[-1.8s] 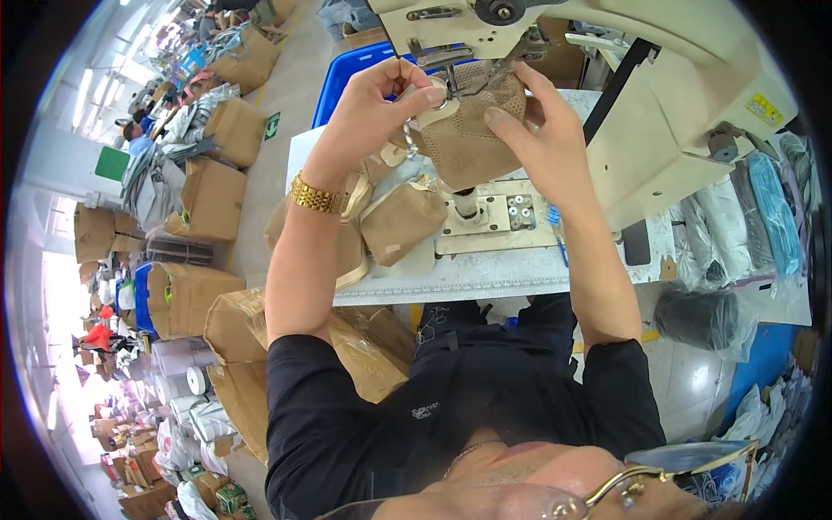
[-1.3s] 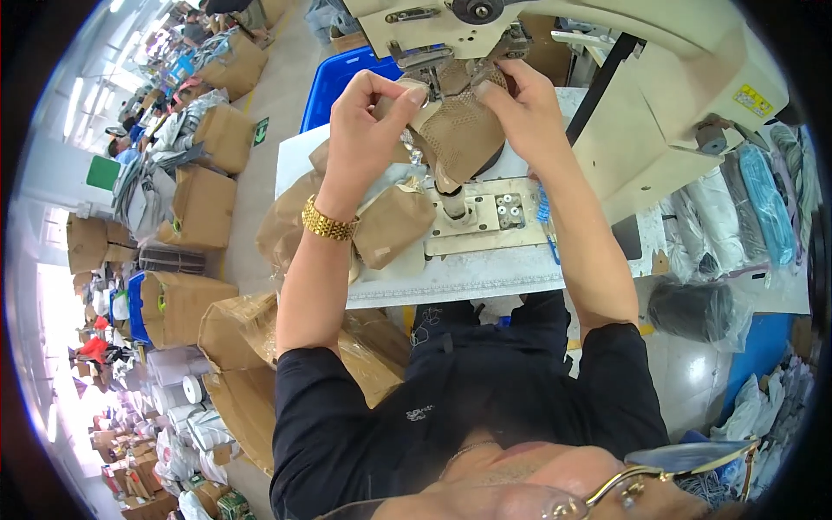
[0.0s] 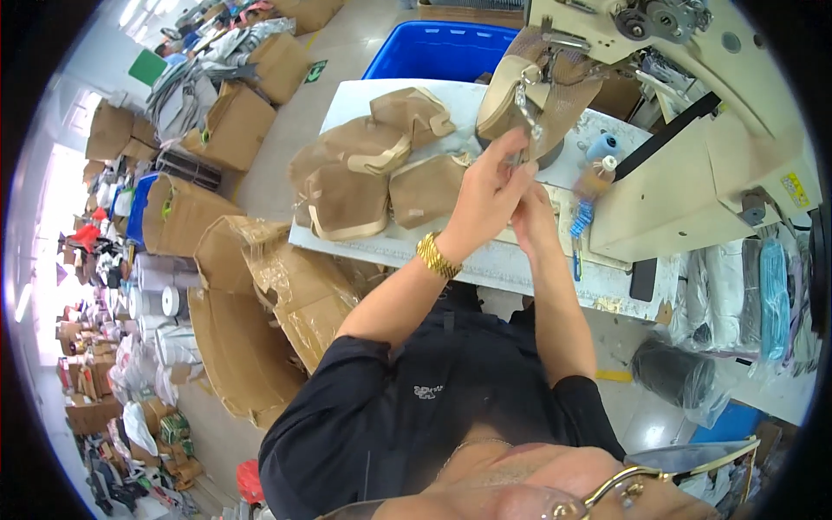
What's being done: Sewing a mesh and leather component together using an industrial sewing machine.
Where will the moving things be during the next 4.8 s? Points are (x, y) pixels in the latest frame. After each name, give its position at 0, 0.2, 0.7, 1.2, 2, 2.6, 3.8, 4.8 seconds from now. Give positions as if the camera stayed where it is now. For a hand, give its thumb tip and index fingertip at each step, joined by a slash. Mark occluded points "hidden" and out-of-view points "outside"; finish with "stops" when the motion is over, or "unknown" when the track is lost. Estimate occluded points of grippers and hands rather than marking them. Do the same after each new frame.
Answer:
left hand: (531, 169)/(523, 139) (550, 171)/(549, 141) (501, 188)/(507, 176) (489, 113)/(522, 95) (515, 112)/(535, 100) (507, 106)/(531, 99) (511, 150)/(511, 135) (512, 130)/(512, 136)
right hand: (517, 170)/(511, 165) (554, 167)/(542, 146) (577, 155)/(558, 139) (558, 174)/(525, 165) (568, 195)/(559, 185) (533, 122)/(553, 97) (555, 168)/(536, 157) (539, 172)/(543, 161)

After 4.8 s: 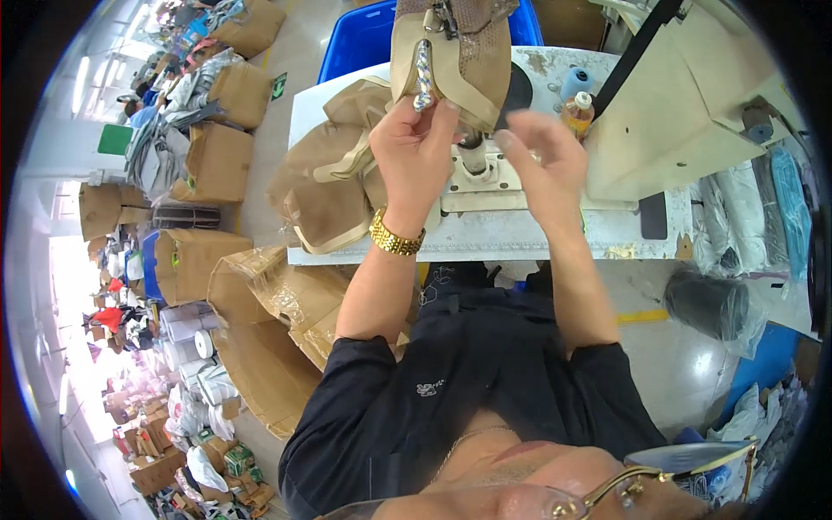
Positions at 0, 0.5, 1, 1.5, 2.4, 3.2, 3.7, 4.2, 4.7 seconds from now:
left hand: (451, 99)/(454, 105) (451, 91)/(451, 93) (460, 117)/(457, 110) (460, 106)/(448, 103) (465, 124)/(457, 119) (451, 109)/(442, 104) (465, 121)/(457, 113) (467, 122)/(454, 116) (441, 117)/(435, 106)
right hand: (497, 134)/(499, 121) (478, 99)/(476, 84) (481, 96)/(476, 86) (479, 100)/(473, 88) (495, 136)/(497, 121) (489, 109)/(487, 102) (488, 123)/(483, 99) (497, 131)/(495, 105) (469, 143)/(445, 143)

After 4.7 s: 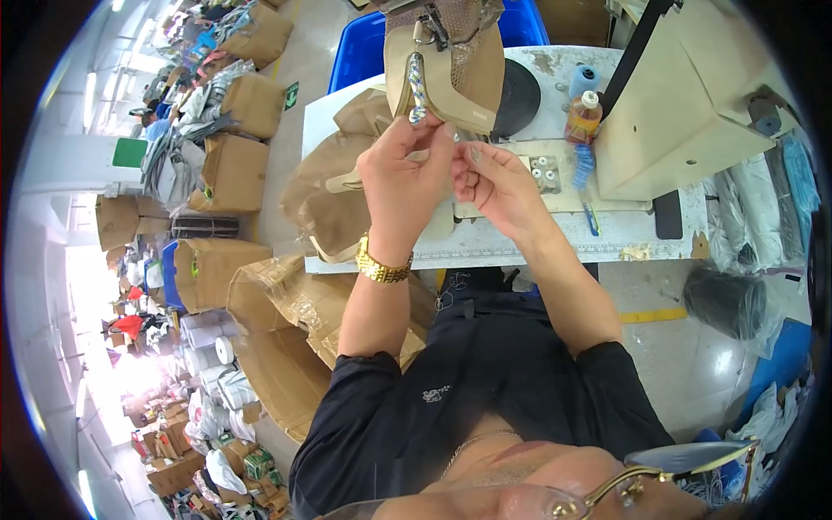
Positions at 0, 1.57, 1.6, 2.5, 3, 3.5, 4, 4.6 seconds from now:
tan mesh shoe upper with beige leather trim: (446, 68) (454, 71) (454, 71) (466, 68) (466, 66) (467, 64) (486, 64) (505, 69)
left hand: (443, 127)/(437, 116) (423, 98)/(425, 99) (424, 98)/(425, 100) (421, 102)/(442, 80) (432, 101)/(444, 73) (438, 102)/(448, 82) (436, 85)/(440, 63) (445, 90)/(455, 73)
right hand: (473, 152)/(451, 152) (491, 111)/(472, 118) (492, 111)/(474, 117) (501, 118)/(482, 107) (509, 107)/(487, 95) (503, 104)/(478, 92) (521, 107)/(496, 97) (543, 111)/(514, 96)

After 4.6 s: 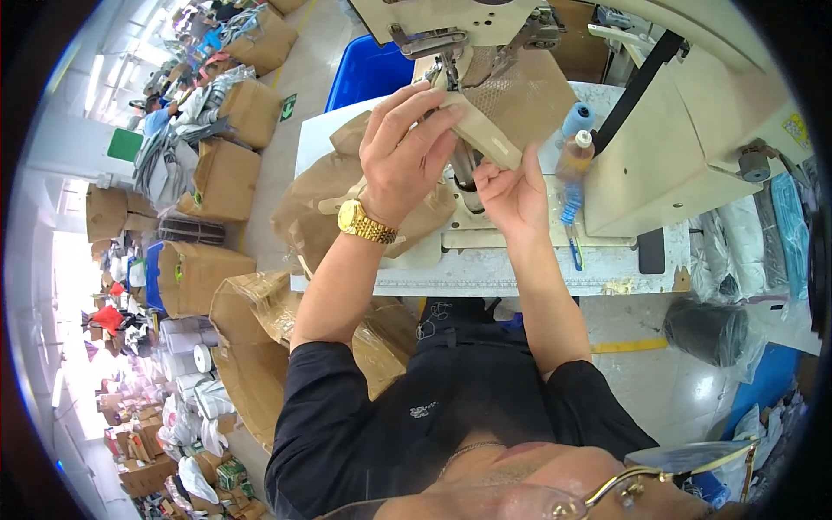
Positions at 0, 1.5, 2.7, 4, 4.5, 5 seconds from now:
tan mesh shoe upper with beige leather trim: (504, 107) (524, 134) (523, 139) (526, 122) (525, 119) (522, 135)
left hand: (446, 125)/(458, 110) (438, 128)/(447, 104) (438, 136)/(449, 114) (437, 131)/(455, 105) (444, 144)/(457, 115) (455, 147)/(463, 122)
right hand: (537, 149)/(510, 132) (521, 213)/(493, 181) (478, 209)/(456, 185) (587, 156)/(594, 109) (573, 157)/(602, 108) (567, 148)/(579, 142)

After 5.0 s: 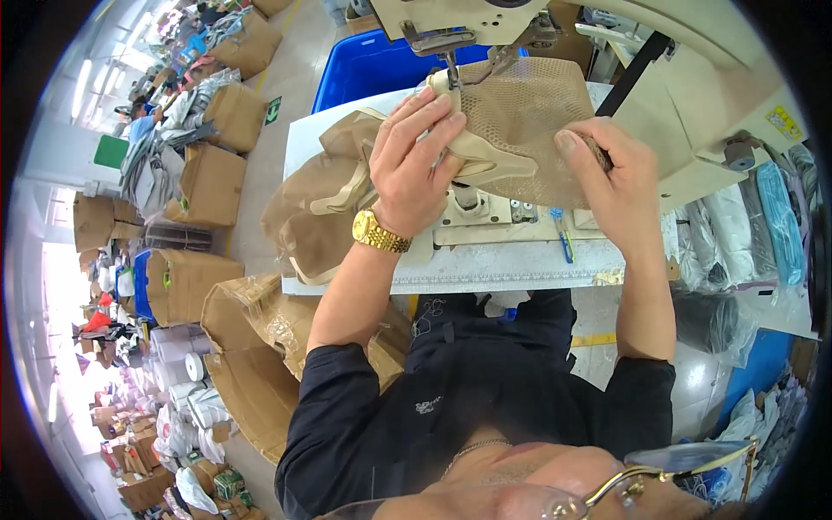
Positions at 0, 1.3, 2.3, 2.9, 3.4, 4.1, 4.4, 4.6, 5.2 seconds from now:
tan mesh shoe upper with beige leather trim: (517, 130) (503, 146) (496, 156) (478, 167) (455, 172) (452, 176) (438, 176) (436, 171) (428, 166)
left hand: (450, 143)/(459, 118) (451, 129)/(462, 112) (439, 125)/(448, 107) (436, 116)/(432, 106) (434, 97)/(427, 91) (441, 125)/(412, 87) (434, 127)/(409, 86) (441, 120)/(420, 87) (433, 108)/(419, 71)
right hand: (562, 142)/(572, 136) (492, 110)/(485, 97) (502, 111)/(477, 91) (490, 122)/(473, 89) (484, 132)/(472, 96) (462, 95)/(456, 83) (469, 126)/(476, 86) (460, 166)/(466, 104) (450, 150)/(467, 93)

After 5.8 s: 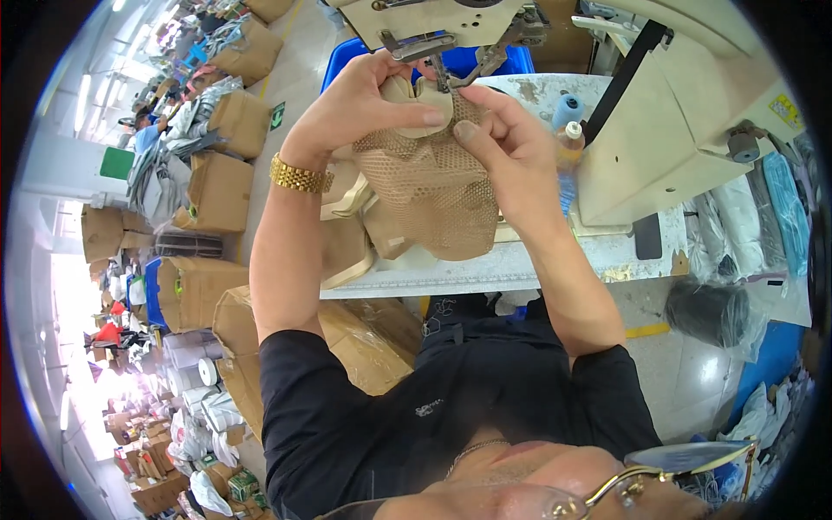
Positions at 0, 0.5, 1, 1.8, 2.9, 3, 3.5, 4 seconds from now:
tan mesh shoe upper with beige leather trim: (429, 166) (427, 159) (433, 159) (450, 152) (460, 144) (460, 142) (474, 137) (465, 131)
left hand: (439, 116)/(432, 77) (436, 107)/(427, 69) (433, 103)/(418, 84) (429, 103)/(405, 102) (438, 99)/(405, 95) (437, 95)/(405, 93) (435, 91)/(406, 97) (432, 84)/(405, 104)
right hand: (458, 127)/(462, 93) (453, 119)/(458, 86) (472, 129)/(477, 97) (466, 136)/(468, 119) (478, 111)/(476, 94) (478, 110)/(476, 93) (488, 93)/(497, 88) (495, 93)/(504, 68)

